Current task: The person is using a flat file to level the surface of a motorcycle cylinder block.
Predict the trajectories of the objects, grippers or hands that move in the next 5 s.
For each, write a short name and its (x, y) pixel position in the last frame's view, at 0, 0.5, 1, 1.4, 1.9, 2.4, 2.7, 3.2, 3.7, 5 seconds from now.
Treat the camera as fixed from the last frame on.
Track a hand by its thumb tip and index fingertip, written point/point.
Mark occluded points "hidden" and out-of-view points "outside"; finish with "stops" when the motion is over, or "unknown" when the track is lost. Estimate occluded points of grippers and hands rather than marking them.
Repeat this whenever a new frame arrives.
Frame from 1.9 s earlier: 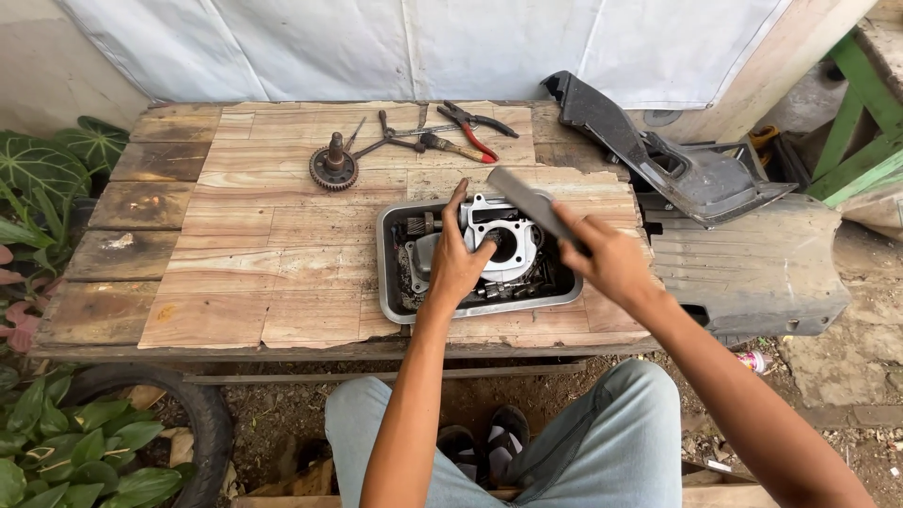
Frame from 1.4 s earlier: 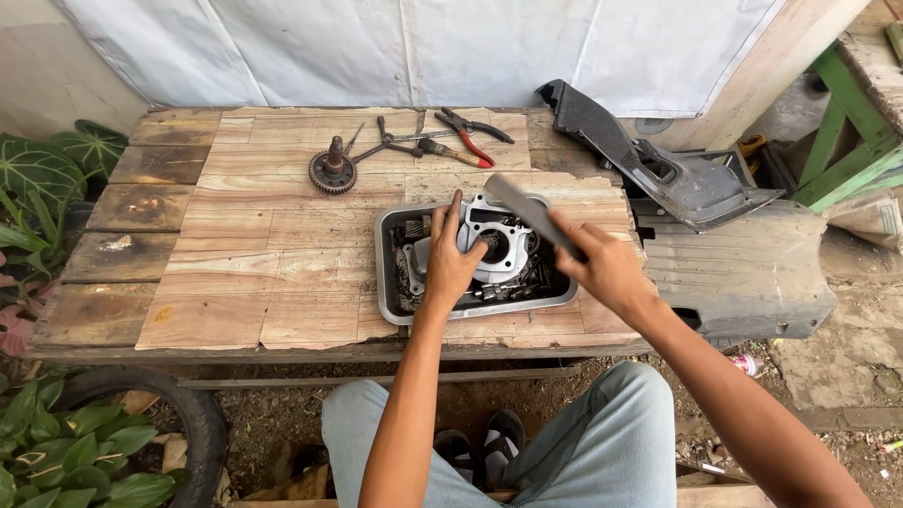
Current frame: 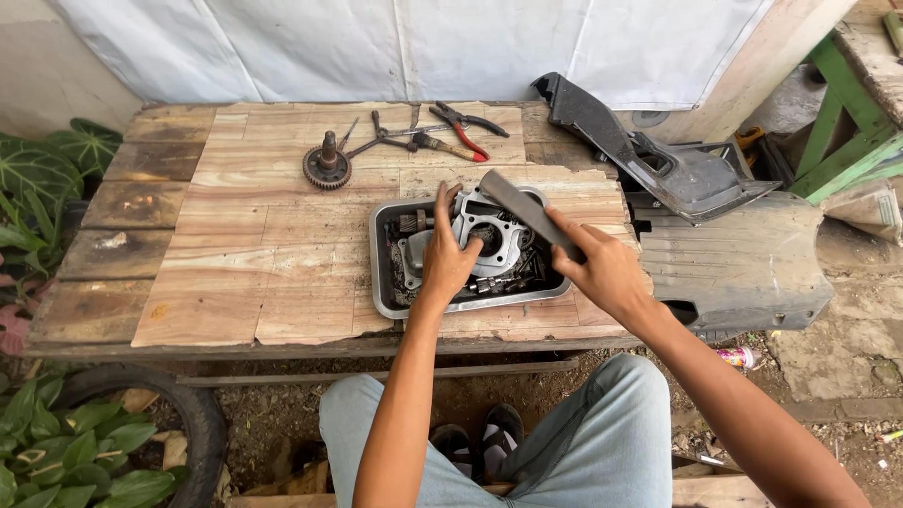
flat grey metal file: (529, 213) (490, 214) (499, 194) (477, 219) (478, 213) (485, 205) (479, 211) (494, 208) (498, 203) (488, 194)
left hand: (474, 241)/(445, 182) (477, 241)/(455, 200) (480, 238)/(461, 200) (479, 239)/(461, 205) (475, 239)/(457, 204) (475, 240)/(457, 201) stops
right hand: (552, 255)/(543, 215) (511, 238)/(509, 207) (513, 224)/(513, 194) (506, 235)/(502, 208) (498, 234)/(499, 207) (498, 234)/(501, 207) (498, 239)/(501, 210) (502, 238)/(508, 211) (503, 234)/(508, 206) (492, 228)/(498, 200)

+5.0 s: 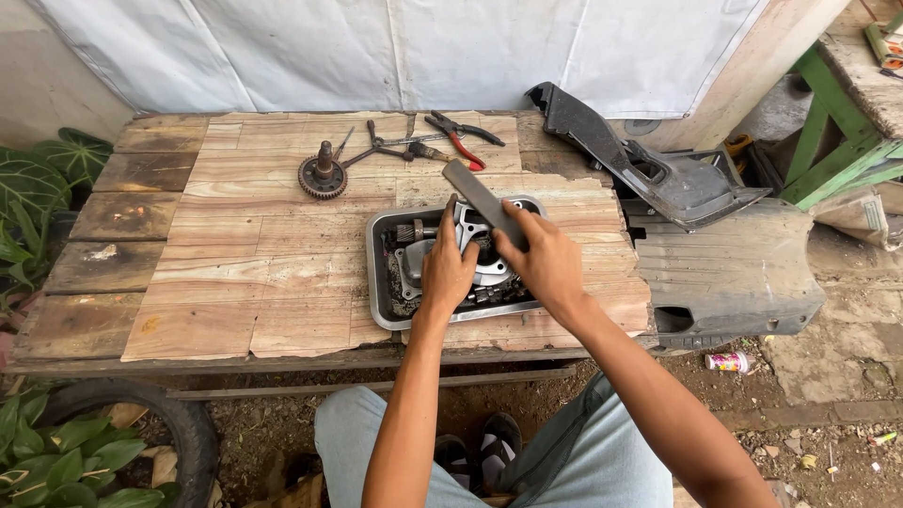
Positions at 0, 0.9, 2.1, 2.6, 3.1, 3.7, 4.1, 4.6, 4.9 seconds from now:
flat grey metal file: (485, 203) (472, 219) (482, 215) (468, 224) (471, 215) (471, 227) (487, 210) (494, 201) (495, 203)

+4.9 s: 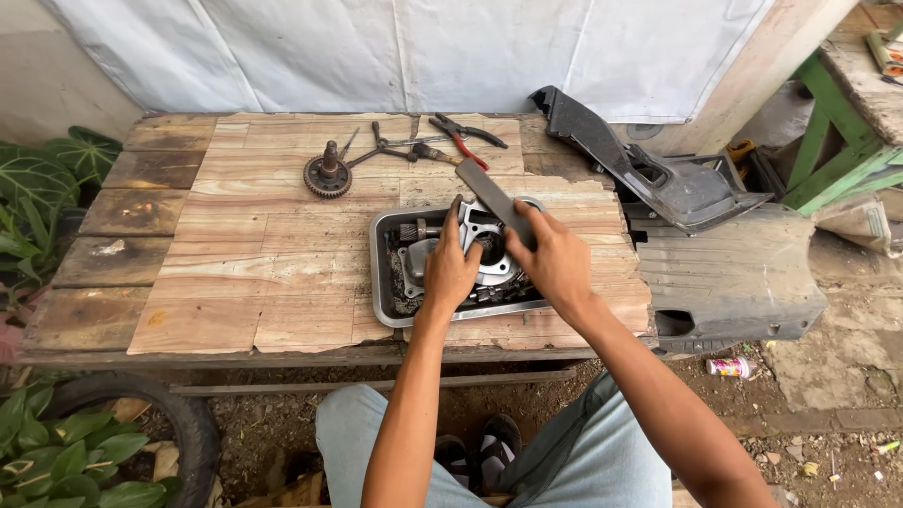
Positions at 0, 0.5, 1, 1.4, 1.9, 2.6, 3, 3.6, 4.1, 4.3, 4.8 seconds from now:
flat grey metal file: (497, 203) (488, 207) (486, 208) (479, 210) (512, 187) (492, 220) (493, 218) (488, 226) (493, 221) (496, 210) (499, 204)
left hand: (475, 246)/(457, 201) (470, 246)/(452, 203) (475, 245)/(455, 202) (473, 245)/(454, 203) (475, 247)/(458, 196) (471, 244)/(454, 203) (473, 245)/(453, 200) (473, 243)/(457, 217) stops
right hand: (503, 235)/(508, 208) (498, 235)/(501, 208) (495, 235)/(501, 207) (491, 237)/(495, 210) (514, 217)/(523, 190) (506, 243)/(503, 207) (502, 247)/(499, 210) (502, 249)/(500, 213) (504, 247)/(503, 207) (503, 241)/(501, 203) (506, 236)/(505, 197)

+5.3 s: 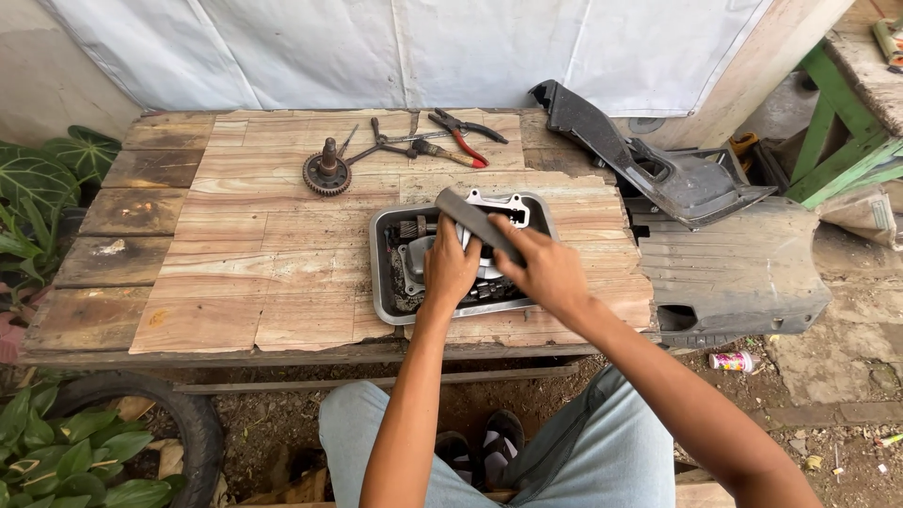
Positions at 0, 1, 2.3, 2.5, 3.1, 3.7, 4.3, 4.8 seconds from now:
flat grey metal file: (481, 226) (509, 198) (474, 212) (470, 212) (476, 215) (482, 217) (480, 215) (469, 211)
right hand: (499, 245)/(495, 211) (515, 230)/(514, 192) (492, 232)/(488, 199) (488, 236)/(485, 199) (494, 236)/(489, 200) (498, 241)/(492, 208) (499, 238)/(496, 202) (486, 233)/(482, 198)

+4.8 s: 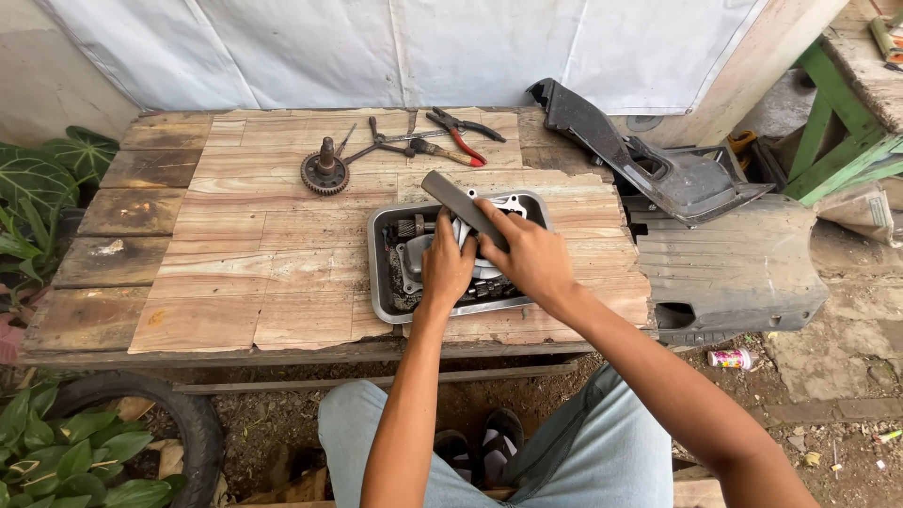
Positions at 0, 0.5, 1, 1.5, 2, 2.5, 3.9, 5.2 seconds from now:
flat grey metal file: (467, 210) (474, 206) (484, 213) (493, 205) (503, 201) (497, 206) (494, 196) (475, 204)
right hand: (484, 232)/(480, 197) (491, 230)/(487, 192) (498, 238)/(496, 199) (502, 234)/(501, 196) (508, 234)/(508, 196) (509, 237)/(507, 197) (503, 229)/(501, 190) (491, 228)/(488, 191)

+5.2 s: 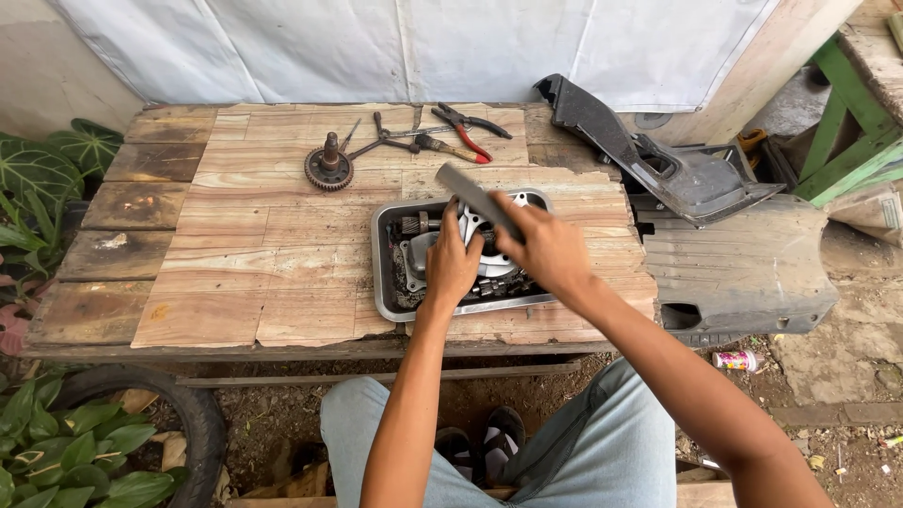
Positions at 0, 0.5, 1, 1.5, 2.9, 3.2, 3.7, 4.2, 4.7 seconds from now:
flat grey metal file: (481, 202) (476, 216) (487, 215) (502, 202) (487, 211) (473, 210) (474, 194) (496, 196) (500, 203)
right hand: (497, 227)/(494, 189) (503, 235)/(500, 197) (499, 248)/(495, 209) (511, 235)/(510, 195) (501, 238)/(498, 199) (492, 234)/(488, 197) (491, 220)/(487, 186) (504, 230)/(503, 190) (510, 238)/(514, 194)

